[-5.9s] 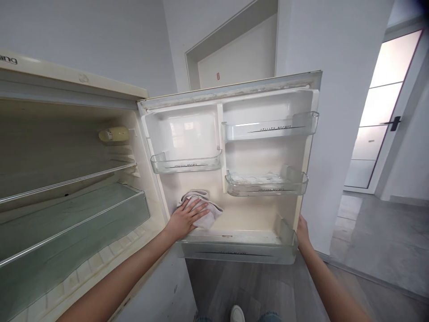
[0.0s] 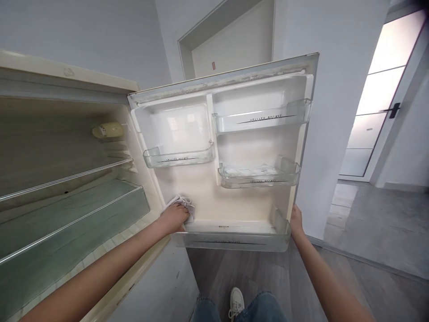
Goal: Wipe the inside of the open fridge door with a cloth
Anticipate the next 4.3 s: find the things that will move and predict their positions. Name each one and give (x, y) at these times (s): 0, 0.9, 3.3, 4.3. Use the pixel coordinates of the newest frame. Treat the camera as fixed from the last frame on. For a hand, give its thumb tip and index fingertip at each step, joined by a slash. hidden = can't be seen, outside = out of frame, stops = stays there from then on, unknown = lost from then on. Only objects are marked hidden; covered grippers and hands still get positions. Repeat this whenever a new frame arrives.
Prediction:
white cleaning cloth: (182, 208) (190, 221) (258, 229) (145, 231)
left hand: (183, 229)/(187, 222) (204, 231)/(203, 230) (265, 227)/(258, 233) (145, 237)/(137, 229)

